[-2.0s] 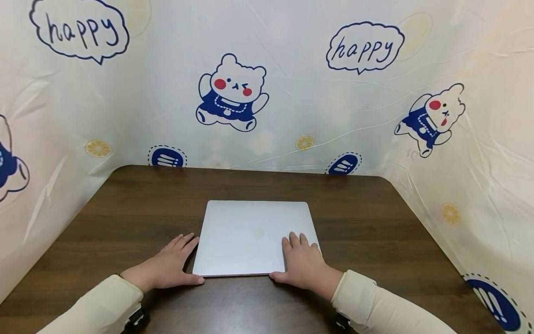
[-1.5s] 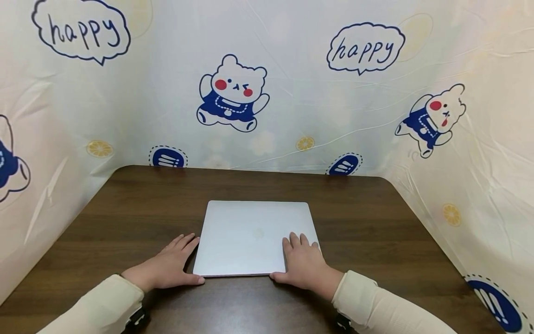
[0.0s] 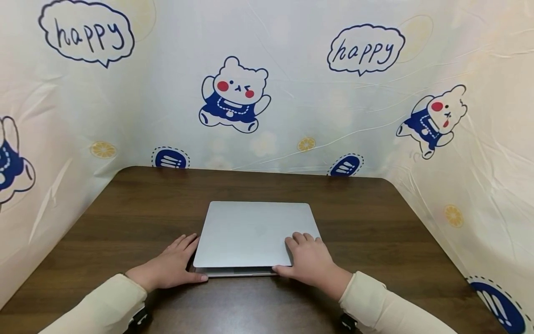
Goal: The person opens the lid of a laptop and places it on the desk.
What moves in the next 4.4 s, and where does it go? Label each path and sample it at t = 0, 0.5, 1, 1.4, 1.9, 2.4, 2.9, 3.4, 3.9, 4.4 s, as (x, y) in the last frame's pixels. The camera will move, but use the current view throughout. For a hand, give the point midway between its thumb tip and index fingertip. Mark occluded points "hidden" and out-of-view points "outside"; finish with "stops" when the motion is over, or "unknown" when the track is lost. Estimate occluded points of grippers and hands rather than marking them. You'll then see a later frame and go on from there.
right hand: (274, 255) (274, 255) (275, 250) (276, 246) (276, 242) (276, 237) (277, 235) (277, 235) (277, 233) (277, 229)

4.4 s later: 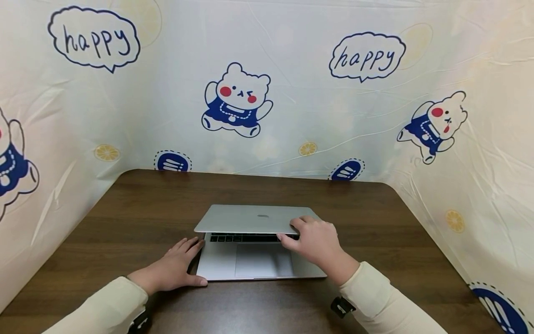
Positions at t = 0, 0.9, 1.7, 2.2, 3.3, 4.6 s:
right hand: (279, 232) (279, 226) (278, 220) (279, 217) (286, 208) (295, 196)

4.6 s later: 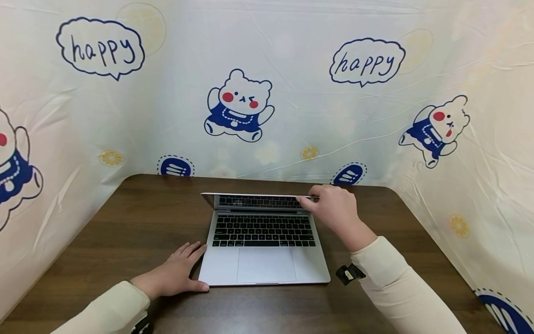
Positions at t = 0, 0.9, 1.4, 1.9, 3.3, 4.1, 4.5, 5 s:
silver laptop: (264, 238) (264, 234) (264, 232) (264, 230) (264, 226) stops
right hand: (296, 200) (300, 191) (303, 187) (308, 183) (311, 171) (312, 169) (312, 167) (310, 164)

